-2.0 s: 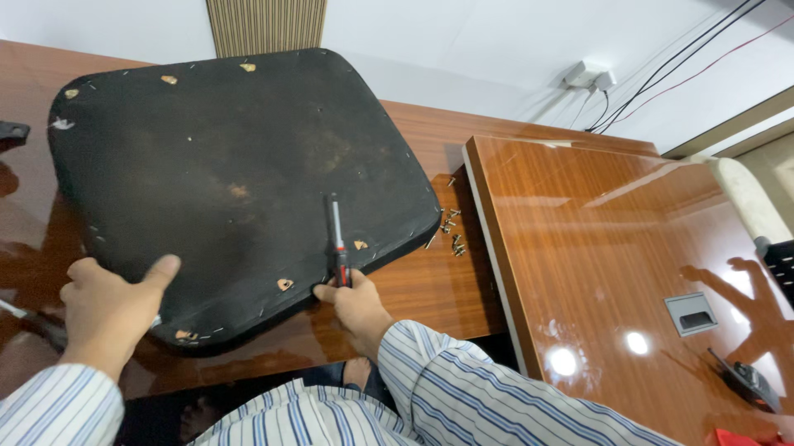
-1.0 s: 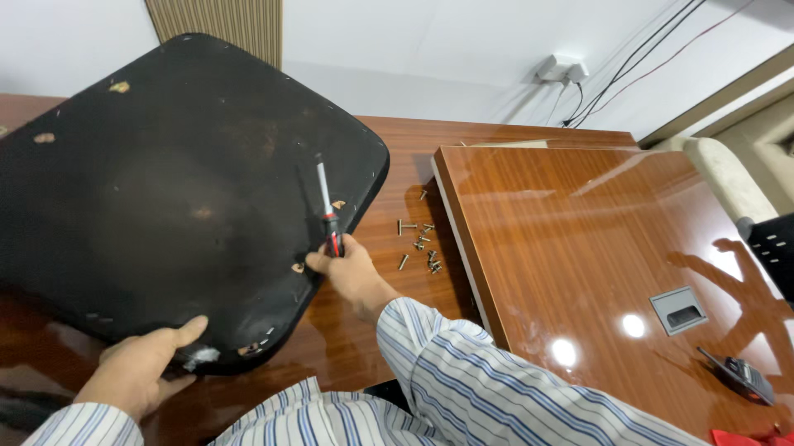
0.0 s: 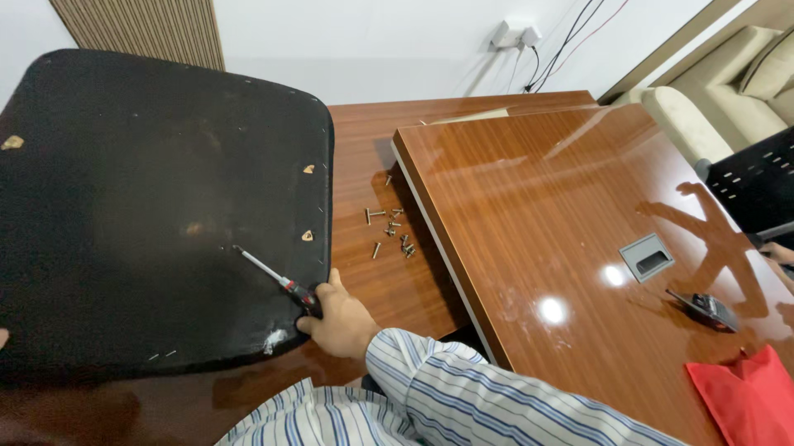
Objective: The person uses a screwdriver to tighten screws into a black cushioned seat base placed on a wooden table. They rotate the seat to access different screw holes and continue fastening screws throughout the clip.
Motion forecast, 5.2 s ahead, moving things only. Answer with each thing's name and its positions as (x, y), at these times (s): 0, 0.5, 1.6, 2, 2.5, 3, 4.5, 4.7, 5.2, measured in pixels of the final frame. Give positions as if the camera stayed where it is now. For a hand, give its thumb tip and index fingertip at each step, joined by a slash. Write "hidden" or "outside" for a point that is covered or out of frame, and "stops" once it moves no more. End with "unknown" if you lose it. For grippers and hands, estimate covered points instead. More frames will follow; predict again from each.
black cushioned seat base: (161, 217) (160, 217) (121, 207) (139, 209) (142, 225) (139, 225) (133, 224) (157, 216) (157, 216)
red and black screwdriver: (282, 281) (305, 270) (258, 259) (288, 244) (225, 316) (250, 309) (309, 273) (343, 259) (364, 264)
left hand: (83, 337)/outside (66, 355)/(3, 386) (91, 352)/outside (173, 358)/(101, 386) (80, 320)/(34, 349) (89, 341)/(48, 384) (219, 311)/(203, 299) (250, 311)/(232, 283) (281, 313)/(267, 280)
right hand: (302, 323)/(318, 306) (329, 308)/(340, 269) (295, 295)/(298, 269) (320, 269)/(320, 246) (264, 350)/(274, 327) (291, 332)/(295, 310) (341, 286)/(348, 275) (365, 262)/(372, 256) (375, 263)/(379, 253)

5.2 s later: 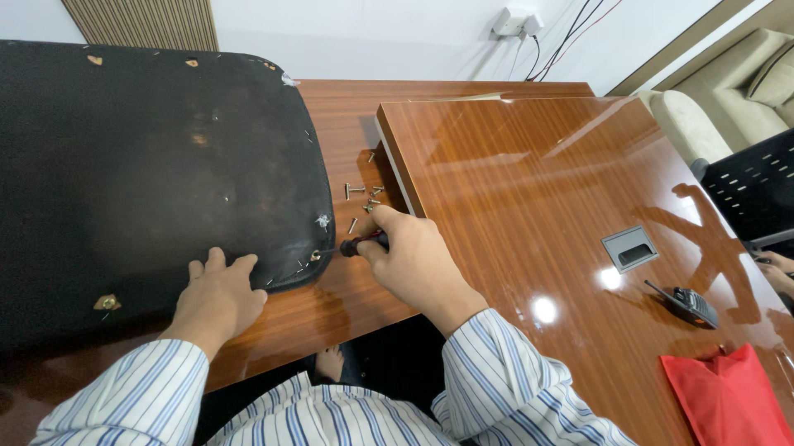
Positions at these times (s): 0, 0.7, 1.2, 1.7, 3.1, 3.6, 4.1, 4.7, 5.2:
black cushioned seat base: (149, 183) (131, 180) (86, 199) (45, 203) (39, 168) stops
red and black screwdriver: (349, 248) (359, 193) (320, 204) (281, 206) (248, 227) (243, 225) (239, 226) (246, 223) (247, 223)
left hand: (263, 293)/(252, 259) (49, 309)/(22, 334) (44, 342)/outside (8, 343)/outside (219, 286)/(230, 247) (219, 285)/(230, 248) (218, 284)/(230, 246) (211, 288)/(230, 247) (211, 293)/(231, 247)
right hand: (361, 247)/(365, 237) (361, 226)/(380, 222) (333, 244)/(349, 239) (300, 241)/(317, 229) (252, 224)/(249, 207) (246, 223)/(239, 207) (252, 226)/(237, 216) (256, 221)/(242, 207) (245, 221)/(235, 208)

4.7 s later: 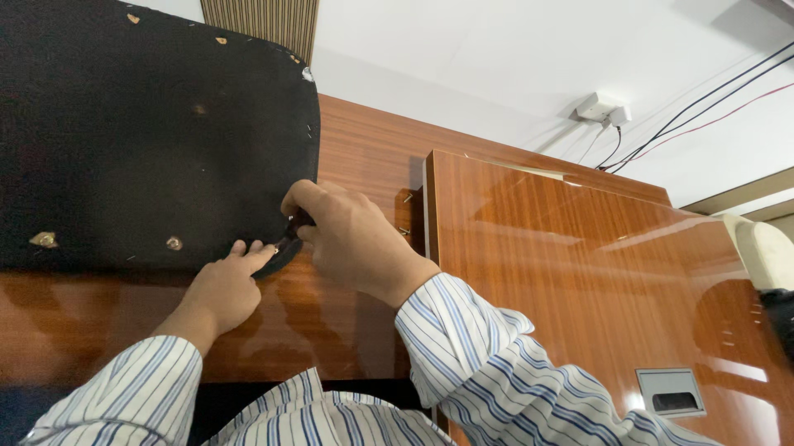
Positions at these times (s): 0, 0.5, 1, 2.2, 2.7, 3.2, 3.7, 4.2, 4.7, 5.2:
left hand: (239, 279)/(269, 247) (238, 284)/(269, 247) (259, 270)/(267, 246) (292, 257)/(281, 255) (290, 245)/(297, 255) (294, 244)/(307, 242) (298, 245)/(298, 252) (297, 243)/(300, 251) (309, 248)/(300, 261) (293, 236)/(298, 241)
right hand: (301, 230)/(293, 214) (291, 228)/(287, 213) (259, 245)/(269, 236) (284, 255)/(290, 237) (278, 237)/(286, 232) (268, 228)/(301, 232) (279, 242)/(291, 239) (284, 229)/(298, 228) (268, 234)/(309, 223) (284, 236)/(287, 210)

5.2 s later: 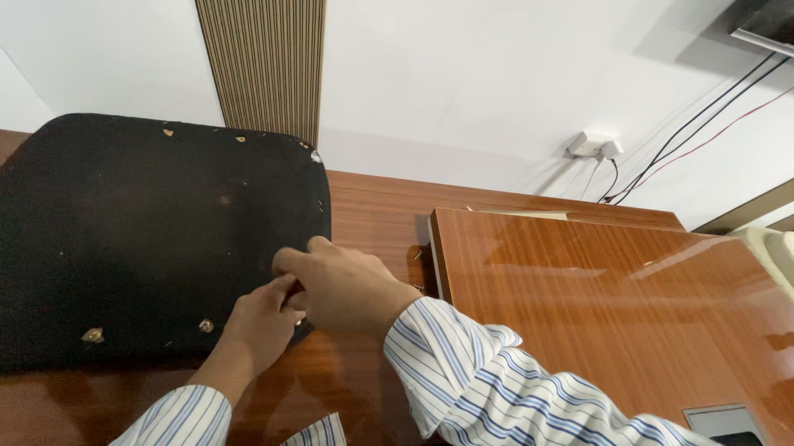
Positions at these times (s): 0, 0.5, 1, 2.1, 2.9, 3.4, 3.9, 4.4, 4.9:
red and black screwdriver: (295, 289) (287, 289) (288, 296) (302, 273) (304, 279) (297, 292) (299, 292) (303, 270) (297, 287)
left hand: (300, 299)/(306, 303) (297, 295)/(303, 308) (302, 297)/(310, 301) (307, 296)/(310, 298) (322, 299)/(320, 294) (321, 298)/(309, 297) (312, 294)/(316, 303) (311, 293)/(314, 297) (310, 300)/(310, 303)
right hand: (288, 301)/(290, 276) (287, 296)/(293, 292) (287, 291)/(303, 276) (293, 286)/(302, 274) (294, 293)/(309, 279) (307, 296)/(293, 288) (292, 280)/(317, 279) (287, 285)/(312, 276) (300, 297)/(297, 286)

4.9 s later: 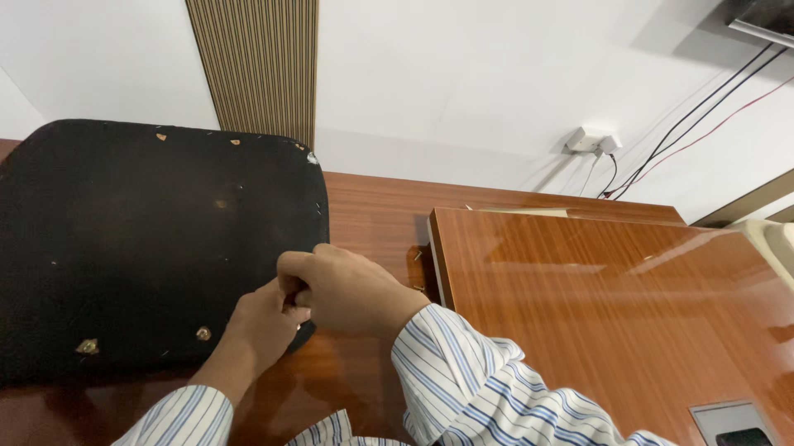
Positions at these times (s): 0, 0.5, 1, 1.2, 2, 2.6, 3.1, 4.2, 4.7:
red and black screwdriver: (295, 291) (290, 294) (296, 281) (287, 316) (302, 303) (293, 304) (304, 282) (301, 301) (306, 312)
left hand: (309, 304)/(309, 307) (315, 306)/(311, 304) (298, 308)/(299, 312) (301, 309)/(296, 309) (319, 309)/(312, 321) (303, 301)/(302, 321) (310, 300)/(312, 308) (321, 307)/(314, 298) (327, 319)/(323, 314)
right hand: (298, 302)/(295, 291) (290, 302)/(294, 296) (287, 300)/(305, 295) (301, 319)/(278, 315) (307, 308)/(295, 307) (304, 308)/(294, 309) (286, 289)/(302, 288) (308, 305)/(304, 298) (310, 297)/(330, 298)

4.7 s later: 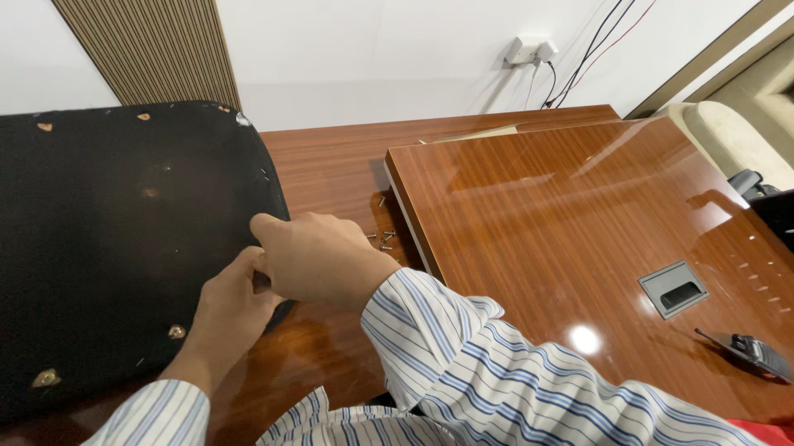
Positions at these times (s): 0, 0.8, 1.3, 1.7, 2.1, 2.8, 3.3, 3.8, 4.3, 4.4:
red and black screwdriver: (261, 280) (253, 281) (258, 277) (249, 271) (249, 283) (247, 263) (251, 266) (255, 270) (246, 268) (240, 264)
left hand: (288, 283)/(283, 279) (281, 278)/(281, 274) (273, 272)/(281, 270) (273, 274)/(271, 281) (275, 280)/(274, 296) (272, 283)/(277, 288) (267, 280)/(270, 286) (235, 323)/(228, 297) (238, 316)/(230, 287) (249, 296)/(242, 273)
right hand: (257, 264)/(281, 260) (252, 269)/(269, 249) (244, 254)/(273, 237) (233, 268)/(248, 255) (245, 265)/(273, 259) (229, 283)/(251, 263) (259, 284)/(232, 282) (243, 239)/(252, 234) (256, 265)/(237, 255) (251, 274)/(231, 268)

